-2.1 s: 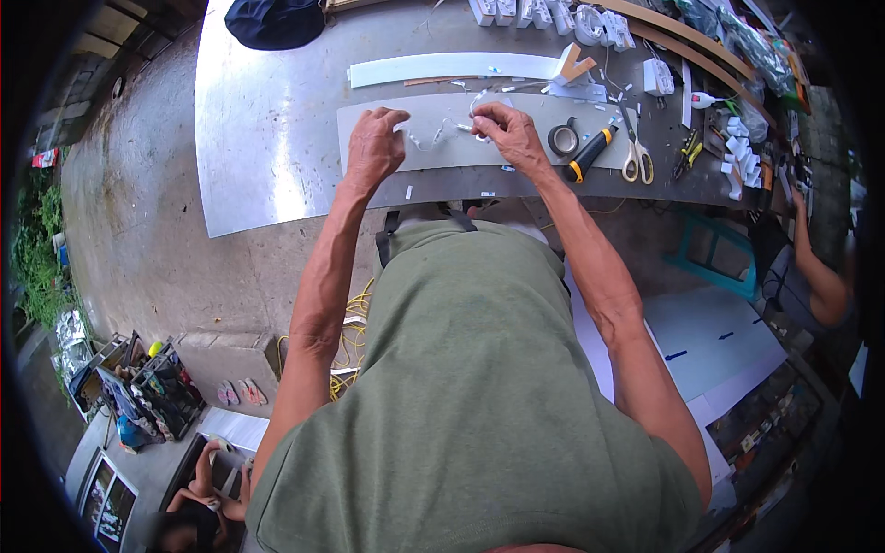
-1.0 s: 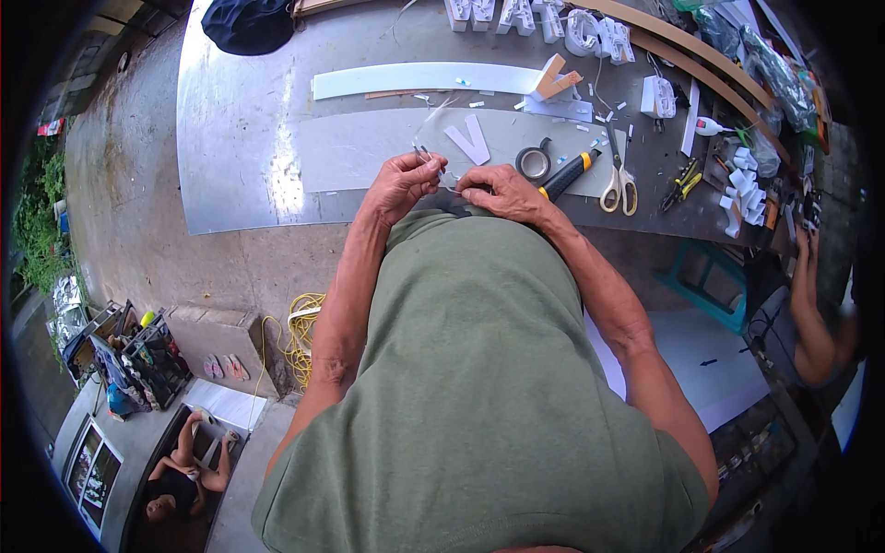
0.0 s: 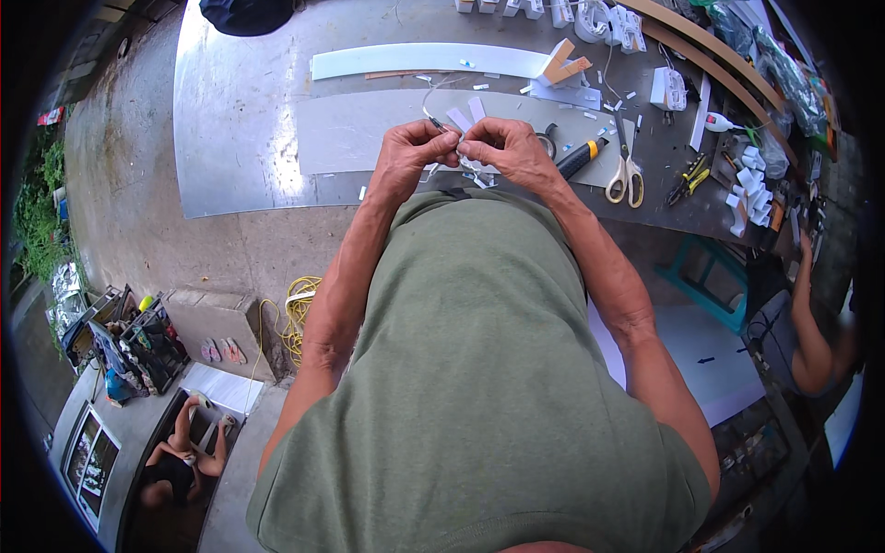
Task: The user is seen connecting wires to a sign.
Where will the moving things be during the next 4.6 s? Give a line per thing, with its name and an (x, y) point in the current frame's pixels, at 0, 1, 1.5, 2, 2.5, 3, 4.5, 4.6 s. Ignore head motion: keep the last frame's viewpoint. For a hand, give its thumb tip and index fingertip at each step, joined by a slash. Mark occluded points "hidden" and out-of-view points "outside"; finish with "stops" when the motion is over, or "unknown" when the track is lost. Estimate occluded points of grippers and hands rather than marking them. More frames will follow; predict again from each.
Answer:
LED module string with white lead wire: (455, 144) (453, 140) (439, 136) (458, 127) (460, 130) (457, 127) stops
left hand: (451, 137)/(454, 139) (451, 137)/(451, 132) (436, 121)/(436, 119) (454, 117)/(453, 117) (458, 118)/(453, 116) (446, 112)/(451, 101) (452, 122)/(449, 105) (453, 121)/(450, 105)
right hand: (462, 149)/(468, 147) (466, 140)/(463, 140) (530, 102)/(523, 88) (474, 137)/(478, 127) (471, 139)/(476, 133) (468, 133)/(478, 135) stops

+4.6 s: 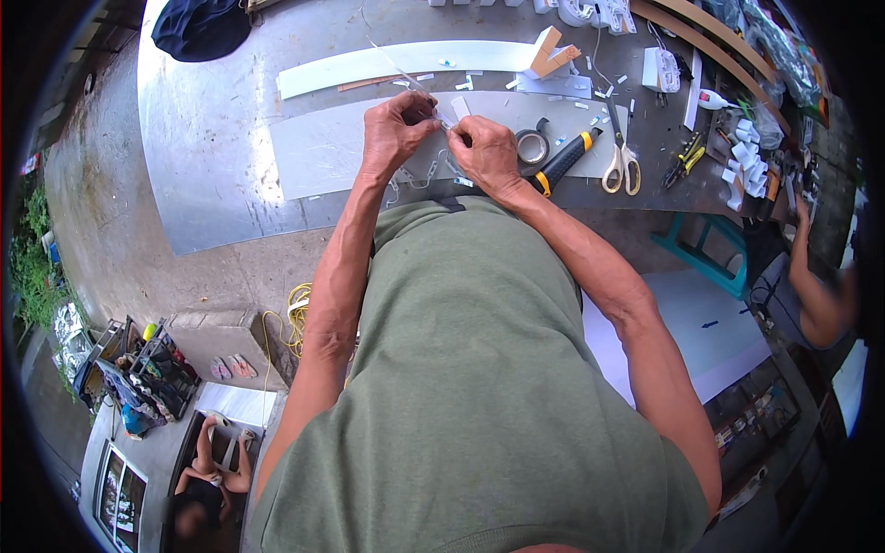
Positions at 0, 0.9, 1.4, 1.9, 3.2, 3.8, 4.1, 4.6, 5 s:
LED module string with white lead wire: (442, 124) (445, 128) (446, 132) (449, 133) (455, 133) (454, 130) (458, 129) (452, 139) (451, 142)
left hand: (437, 123)/(431, 106) (439, 118)/(432, 103) (442, 118)/(434, 103) (442, 117)/(435, 101) (440, 116)/(430, 91) (441, 114)/(429, 91) (440, 114)/(426, 91) (451, 138)/(448, 143) (449, 144)/(448, 143)
right hand: (451, 135)/(461, 137) (450, 137)/(461, 136) (453, 136)/(462, 137) (456, 123)/(465, 125) (471, 137)/(473, 132) (471, 134)/(472, 132) (476, 139)/(480, 139) (461, 149)/(461, 144) (454, 156)/(460, 152)

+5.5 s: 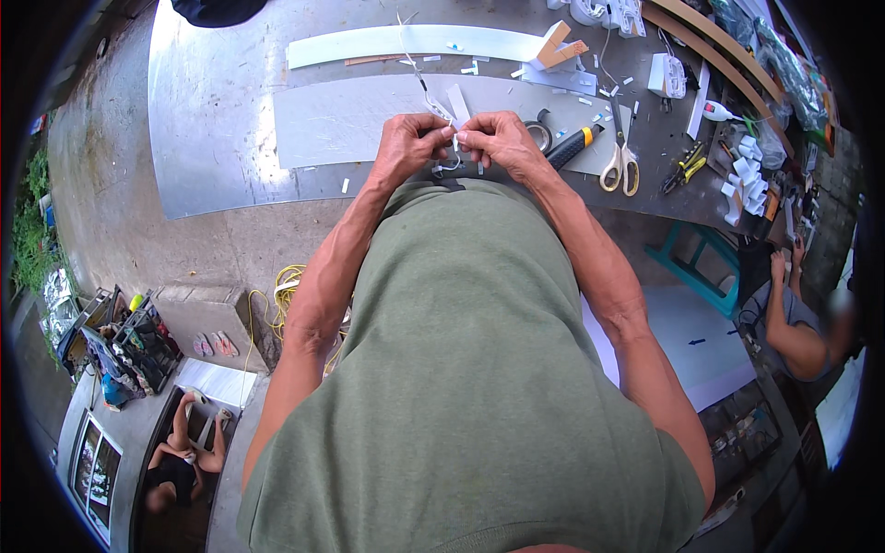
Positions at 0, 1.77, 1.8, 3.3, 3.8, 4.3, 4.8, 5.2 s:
left hand: (450, 130)/(451, 130) (452, 116)/(447, 126) (452, 116)/(447, 127) (439, 118)/(449, 95) (449, 127)/(457, 102) stops
right hand: (457, 134)/(459, 140) (470, 137)/(476, 124) (470, 136)/(475, 125) (470, 119)/(470, 117) (469, 129)/(475, 128) stops

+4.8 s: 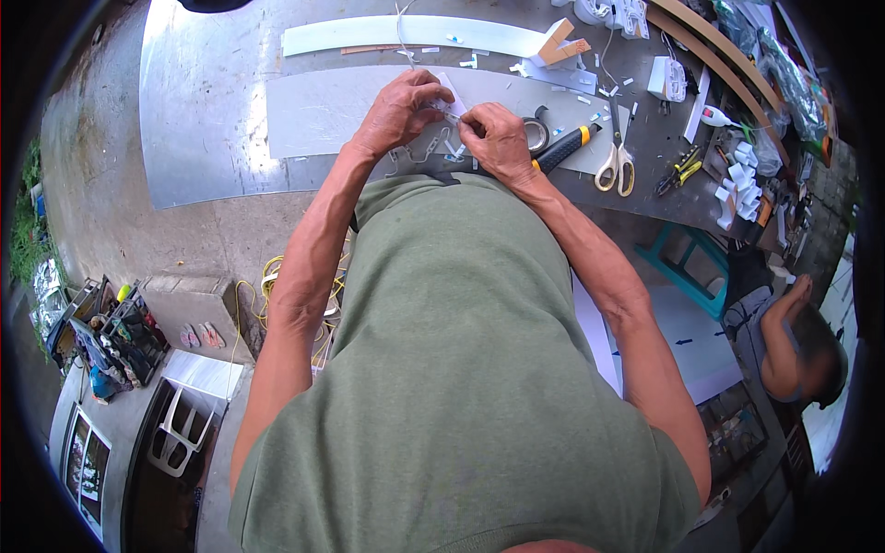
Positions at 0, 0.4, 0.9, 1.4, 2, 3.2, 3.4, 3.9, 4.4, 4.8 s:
LED module string with white lead wire: (448, 120) (450, 119) (454, 117) (457, 117) (462, 118) stops
right hand: (462, 127)/(469, 123) (463, 125)/(471, 122) (467, 123)/(473, 121) (467, 122)/(474, 119) (473, 125)/(475, 115) (476, 123)/(480, 117) (483, 119)/(485, 112) (482, 115)/(482, 108) stops

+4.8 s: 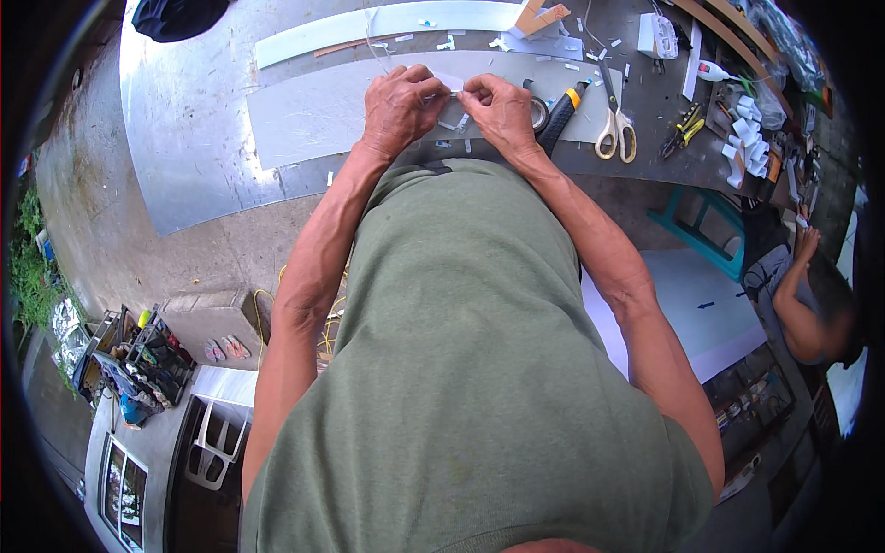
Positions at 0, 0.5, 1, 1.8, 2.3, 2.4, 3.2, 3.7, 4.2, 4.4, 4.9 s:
LED module string with white lead wire: (454, 98) (449, 99) (449, 98) (449, 95) (434, 92) (433, 91) (427, 90) (435, 89) (437, 88) (421, 82) (403, 86)
flat white V-shaped letter backing: (449, 83) (446, 85) (446, 81) (444, 85) (425, 90) (422, 89) (414, 84) (418, 78) stops
left hand: (443, 98)/(442, 95) (445, 98)/(445, 76) (443, 101)/(441, 87) (445, 94)/(439, 89) (415, 102)/(410, 70) (416, 104)/(409, 74) (405, 103)/(407, 82) (420, 140)/(426, 119) (411, 136)/(411, 125) (404, 125)/(402, 124) (364, 125)/(378, 122)
right hand: (463, 96)/(467, 92) (462, 94)/(465, 93) (460, 92)/(465, 93) (458, 87)/(468, 91) (453, 87)/(468, 92) (451, 88)/(472, 89) (455, 126)/(439, 113) (473, 88)/(463, 82) (479, 86)/(464, 74) (488, 80)/(475, 66) (484, 86)/(475, 75)

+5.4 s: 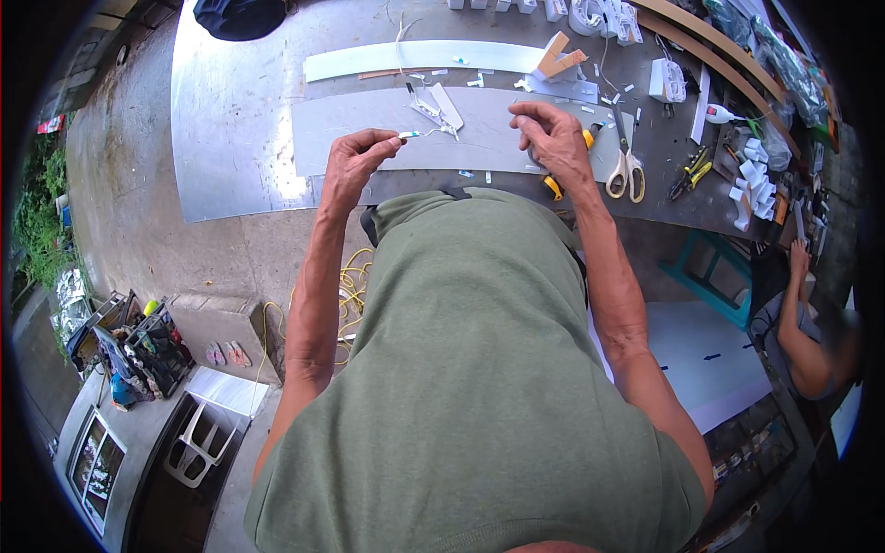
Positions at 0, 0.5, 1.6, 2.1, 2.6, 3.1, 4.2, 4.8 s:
LED module string with white lead wire: (427, 120) (434, 120) (453, 84) (455, 91) (451, 93) (447, 96) (453, 135) (442, 131)
flat white V-shaped letter backing: (442, 109) (442, 109) (457, 79) (455, 84) (453, 86) (452, 88) (455, 122) (447, 121)
cream-handled scissors: (624, 162) (627, 150) (562, 163) (507, 152) (501, 148) (540, 148) (607, 132) (607, 132)
short LED module string piece: hidden hidden hidden hidden hidden (353, 119) (329, 101) (329, 101)
left hand: (396, 142)/(399, 141) (415, 149)/(414, 150) (458, 102)/(454, 103) (459, 108)/(454, 107) (461, 112)/(456, 107) (378, 106)/(375, 102) (439, 140)/(450, 123) (455, 142)/(450, 145)
right hand: (519, 123)/(510, 112) (606, 165)/(604, 155) (570, 198)/(560, 184) (525, 178)/(516, 181) (514, 175)/(509, 177) (553, 170)/(546, 163) (493, 138)/(497, 125) (467, 139)/(467, 134)

